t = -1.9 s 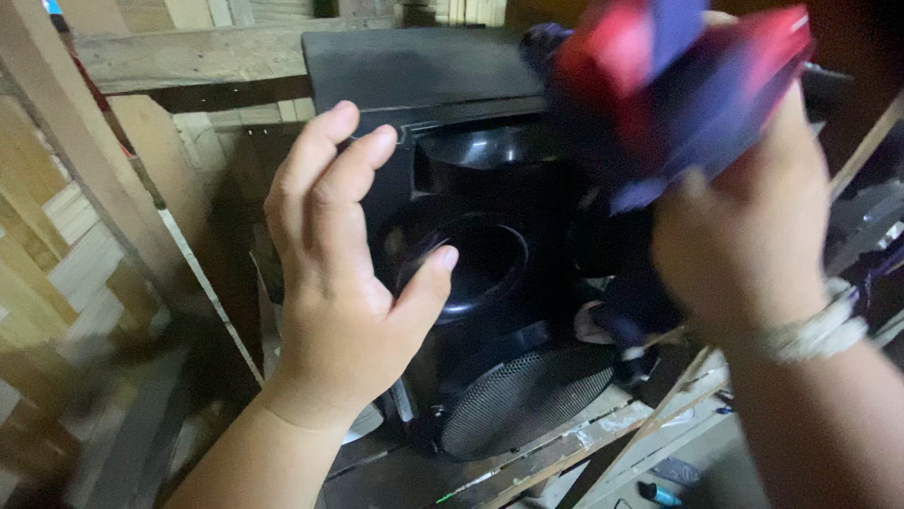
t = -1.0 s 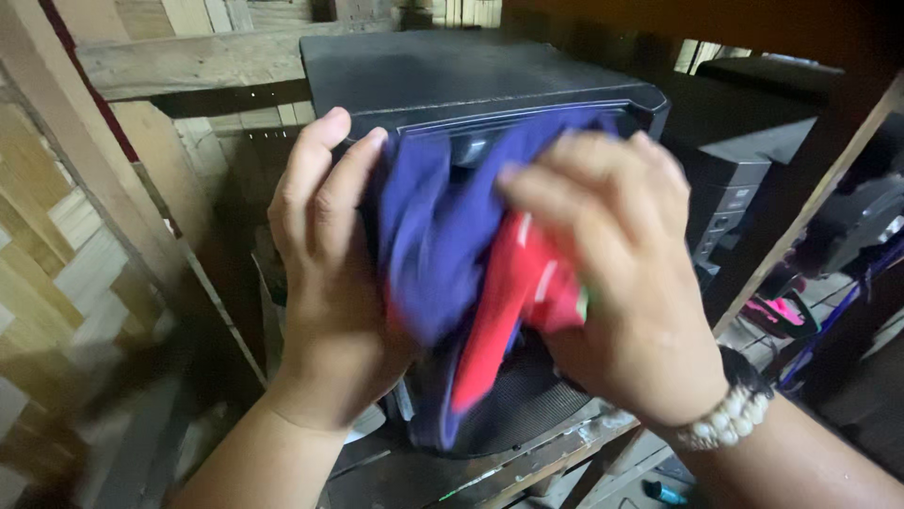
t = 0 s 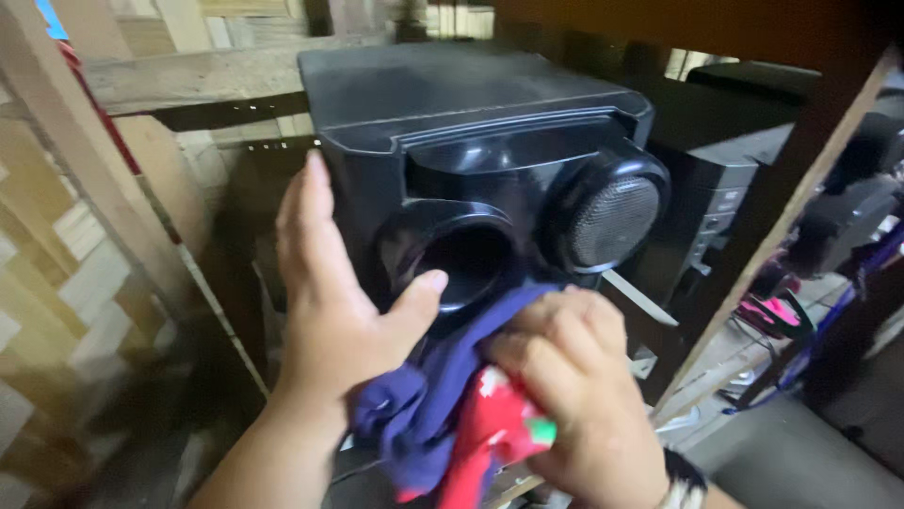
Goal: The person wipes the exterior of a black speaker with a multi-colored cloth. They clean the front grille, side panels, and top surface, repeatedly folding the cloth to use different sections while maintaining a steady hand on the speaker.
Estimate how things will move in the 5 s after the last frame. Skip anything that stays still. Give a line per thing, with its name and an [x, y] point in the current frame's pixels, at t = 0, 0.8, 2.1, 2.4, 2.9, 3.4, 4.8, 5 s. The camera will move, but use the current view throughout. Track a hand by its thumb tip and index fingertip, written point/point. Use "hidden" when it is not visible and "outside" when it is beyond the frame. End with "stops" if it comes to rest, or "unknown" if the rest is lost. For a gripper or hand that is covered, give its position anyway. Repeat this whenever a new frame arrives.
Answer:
purple, red and green cloth: [459, 396] [494, 387] [579, 321] [581, 370] [632, 316] [531, 395] [562, 403] [636, 336]
left hand: [433, 276]/[305, 152] [431, 272]/[318, 151] [461, 326]/[379, 222] [433, 263]/[377, 165] [422, 261]/[361, 159] [415, 263]/[352, 163] [430, 266]/[364, 165] [422, 260]/[356, 165]
right hand: [503, 420]/[499, 355] [535, 398]/[522, 331] [577, 371]/[616, 295] [569, 399]/[562, 324] [612, 363]/[617, 345] [556, 379]/[561, 305] [575, 384]/[582, 315] [623, 379]/[604, 370]

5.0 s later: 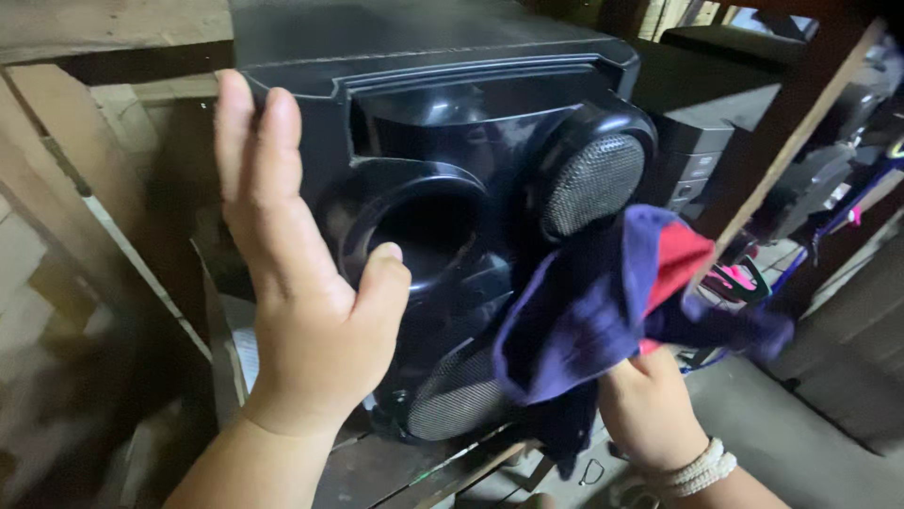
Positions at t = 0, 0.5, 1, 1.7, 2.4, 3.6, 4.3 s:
purple, red and green cloth: [607, 311] [517, 382] [248, 259] [480, 240] [468, 293] [444, 297] [453, 296]
left hand: [374, 241]/[275, 122] [388, 262]/[325, 150] [214, 211]/[87, 143] [429, 228]/[478, 125] [467, 271]/[473, 201] [405, 262]/[417, 190] [400, 288]/[415, 214]
right hand: [594, 356]/[575, 347] [526, 355]/[536, 280] [589, 138]/[593, 66] [652, 165]/[641, 98] [551, 254]/[551, 220] [535, 273]/[556, 212] [575, 246]/[562, 221]

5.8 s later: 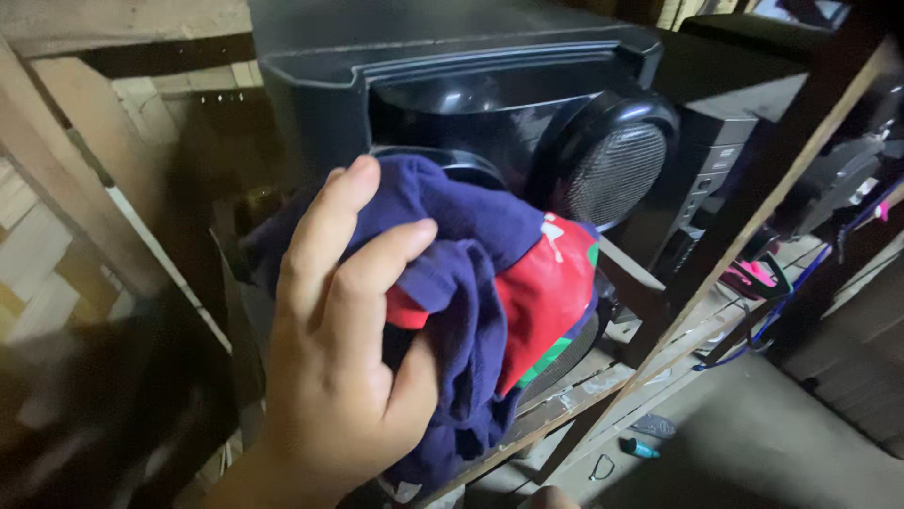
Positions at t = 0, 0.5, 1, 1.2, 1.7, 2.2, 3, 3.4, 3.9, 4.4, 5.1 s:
purple, red and green cloth: [459, 304] [443, 285] [423, 261] [437, 269] [434, 276] [434, 284] [462, 227] [446, 238] [482, 247] [467, 226] [501, 249]
left hand: [421, 311]/[421, 223] [403, 286]/[411, 219] [284, 216]/[298, 131] [297, 230]/[316, 153] [345, 222]/[326, 168] [341, 245]/[328, 168] [435, 94]/[455, 65] [335, 156]/[395, 70] [435, 128]/[469, 70] [449, 73]/[458, 66] [465, 132]/[483, 110]
right hand: [607, 226]/[618, 170] [587, 178]/[627, 97] [576, 245]/[589, 185] [583, 240]/[602, 189] [585, 239]/[607, 178] [585, 240]/[599, 181] [666, 96]/[674, 11] [601, 124]/[578, 78] [678, 113]/[652, 128] [657, 151]/[640, 105] [625, 181]/[611, 116]

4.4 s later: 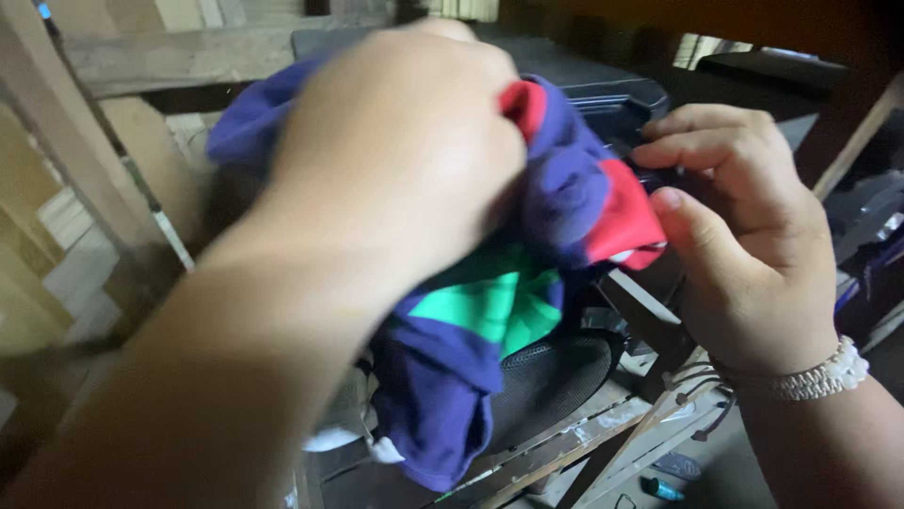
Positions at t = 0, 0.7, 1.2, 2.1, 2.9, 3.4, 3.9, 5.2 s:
purple, red and green cloth: [494, 262] [527, 283] [564, 291] [572, 313] [592, 172] [573, 221] [578, 227] [507, 242]
left hand: [483, 133]/[490, 125] [498, 182]/[512, 164] [511, 215]/[517, 193] [563, 193]/[560, 167] [453, 195]/[458, 124] [462, 195]/[451, 114] [395, 173]/[384, 101] [395, 179]/[375, 97]
right hand: [664, 201]/[649, 162] [637, 225]/[624, 170] [744, 202]/[697, 160] [600, 227]/[614, 156] [655, 116]/[662, 28] [593, 158]/[571, 86] [604, 126]/[613, 97] [534, 163]/[527, 95]

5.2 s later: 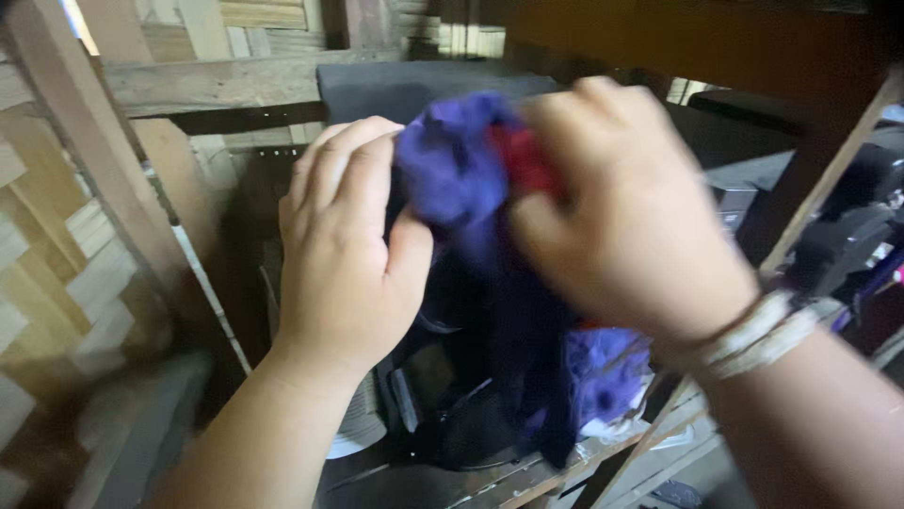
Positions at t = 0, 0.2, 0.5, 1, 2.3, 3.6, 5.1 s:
purple, red and green cloth: [516, 269] [497, 300] [563, 275] [561, 290] [571, 297] [508, 361] [623, 322]
left hand: [413, 211]/[399, 139] [416, 218]/[396, 138] [412, 211]/[407, 149] [418, 208]/[418, 146] [421, 211]/[424, 149] [424, 219]/[427, 152] [417, 214]/[416, 157]
right hand: [540, 199]/[534, 140] [490, 224]/[468, 158] [580, 160]/[589, 133] [562, 157]/[571, 137] [565, 152]/[578, 135] [465, 250]/[468, 180] [666, 213]/[657, 156]

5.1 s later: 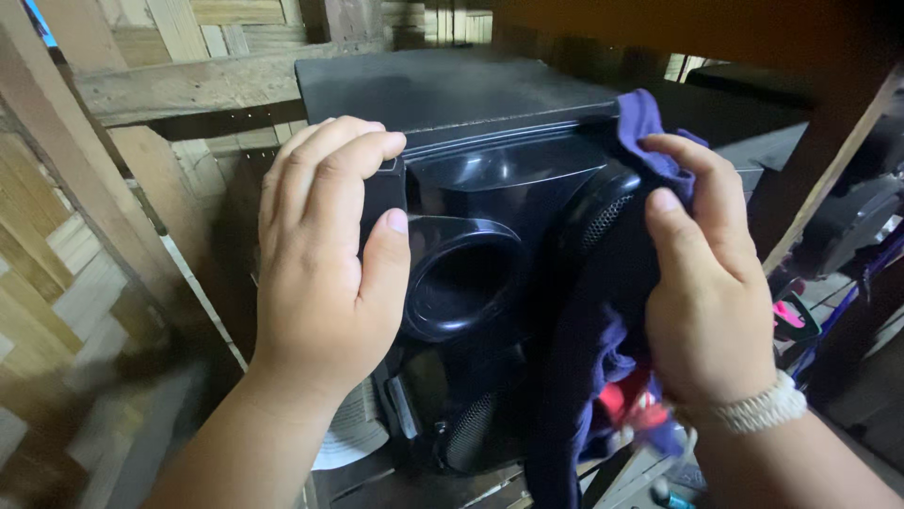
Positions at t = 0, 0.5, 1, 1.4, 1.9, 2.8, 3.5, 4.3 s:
purple, red and green cloth: [614, 318] [588, 400] [575, 380] [567, 355] [561, 364] [550, 368] [601, 418] [592, 258]
left hand: [394, 214]/[389, 154] [392, 219]/[394, 146] [387, 210]/[392, 139] [377, 288]/[312, 219] [453, 418]/[379, 331] [464, 447]/[466, 354] [460, 452]/[463, 360] [337, 336]/[360, 313]
right hand: [658, 204]/[647, 142] [598, 314]/[611, 271] [562, 380]/[589, 306] [550, 401]/[572, 325] [546, 408]/[555, 324] [561, 390]/[550, 339] [639, 342]/[625, 315] [588, 169]/[566, 143]

